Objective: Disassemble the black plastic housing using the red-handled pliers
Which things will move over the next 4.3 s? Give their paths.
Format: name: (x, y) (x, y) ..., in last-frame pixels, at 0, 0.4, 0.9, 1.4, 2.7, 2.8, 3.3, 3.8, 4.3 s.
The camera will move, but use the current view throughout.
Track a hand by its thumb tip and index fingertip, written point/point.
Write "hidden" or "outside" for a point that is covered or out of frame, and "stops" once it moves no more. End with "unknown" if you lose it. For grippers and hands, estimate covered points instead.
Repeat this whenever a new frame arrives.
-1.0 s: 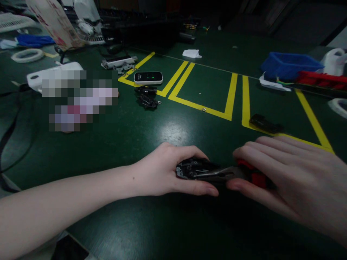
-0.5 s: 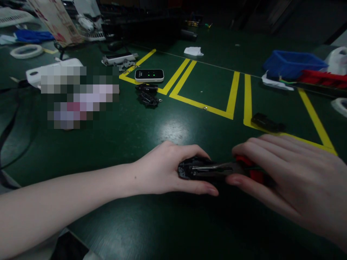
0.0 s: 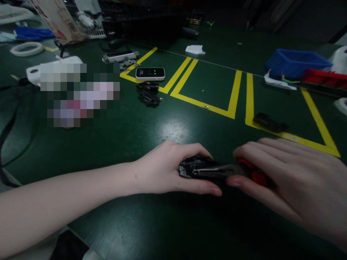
black plastic housing: (198, 168) (199, 169) (198, 168) (199, 169) (199, 173) stops
left hand: (221, 198)/(212, 167) (221, 200)/(213, 167) (220, 199)/(212, 166) (220, 202)/(212, 167) (221, 208)/(211, 171) (219, 208)/(211, 171) (219, 207)/(211, 171) (221, 209)/(210, 173) (219, 213)/(212, 174)
right hand: (230, 178)/(242, 167) (229, 176)/(242, 171) (230, 175)/(241, 168) (230, 176)/(240, 170) (233, 179)/(240, 170) (232, 178)/(240, 171) (229, 178)/(238, 170) (235, 183)/(244, 173) (235, 183)/(243, 174)

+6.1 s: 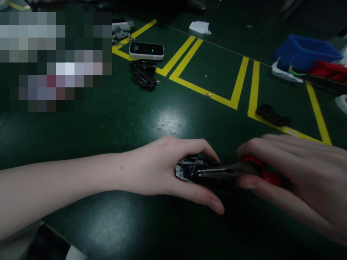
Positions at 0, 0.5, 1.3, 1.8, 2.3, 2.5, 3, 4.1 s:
red-handled long-nose pliers: (256, 170) (258, 172) (255, 171) (254, 173) (255, 171) (258, 171) (247, 170) (233, 152)
black plastic housing: (198, 170) (198, 172) (197, 174) (198, 175) (199, 175) (199, 177) (199, 179) (192, 154)
left hand: (220, 213)/(217, 172) (215, 210)/(221, 172) (213, 204)/(220, 173) (213, 209)/(220, 176) (216, 208)/(221, 177) (216, 210)/(222, 180) (209, 210)/(219, 181) (203, 177)/(204, 150)
right hand: (238, 180)/(246, 167) (236, 182)/(246, 165) (242, 186)/(247, 167) (237, 185)/(247, 169) (249, 186)/(254, 176) (256, 185)/(255, 173) (236, 176)/(245, 173) (226, 156)/(225, 144)

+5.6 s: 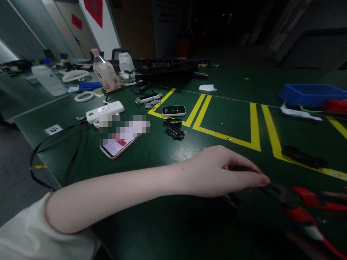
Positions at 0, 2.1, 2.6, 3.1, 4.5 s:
red-handled long-nose pliers: hidden hidden hidden (297, 247) (286, 236)
black plastic housing: (230, 199) (226, 213) (226, 212) (227, 213) (224, 212)
left hand: (272, 183)/(269, 185) (247, 242)/(227, 217) (247, 240)/(226, 216) (246, 245)/(218, 213) (241, 248)/(218, 210)

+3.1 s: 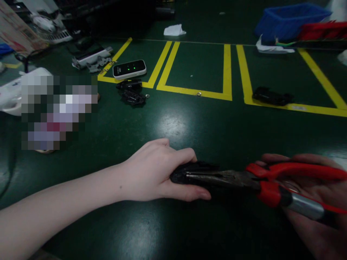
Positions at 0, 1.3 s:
red-handled long-nose pliers: (259, 181) (251, 175)
left hand: (211, 200)/(186, 175) (205, 205)/(185, 172)
right hand: (322, 207)/(292, 162) (301, 182)/(275, 153)

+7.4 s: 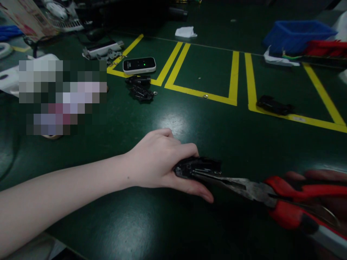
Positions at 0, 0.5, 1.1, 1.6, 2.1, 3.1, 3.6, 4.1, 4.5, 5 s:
black plastic housing: (197, 168) (197, 165) (197, 167) (198, 174) (198, 172) (196, 175) stops
left hand: (211, 203)/(188, 166) (211, 195)/(192, 163) (208, 198)/(191, 163) (207, 207)/(193, 171) (211, 205)/(195, 169) (216, 207)/(188, 172) (216, 207)/(188, 173) (213, 208)/(188, 171) (210, 203)/(188, 170) (205, 206)/(190, 170)

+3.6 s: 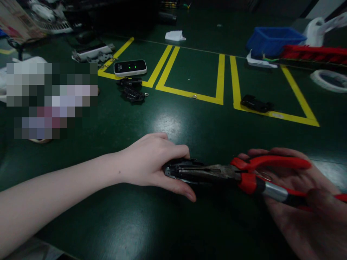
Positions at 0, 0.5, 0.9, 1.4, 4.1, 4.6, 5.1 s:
red-handled long-nose pliers: (240, 175) (243, 176) (241, 176) (238, 173) hidden hidden (236, 164)
black plastic housing: (185, 170) (186, 168) (185, 168) (186, 169) (187, 163) (185, 163) (183, 164)
left hand: (203, 197)/(179, 169) (200, 198)/(180, 167) (199, 195)/(180, 166) (194, 198)/(181, 167) (195, 186)/(191, 159) (195, 187)/(190, 161) (191, 185)/(189, 162)
right hand: (299, 177)/(274, 151) (303, 186)/(287, 154) (296, 182)/(282, 151) (293, 179)/(274, 149) unknown

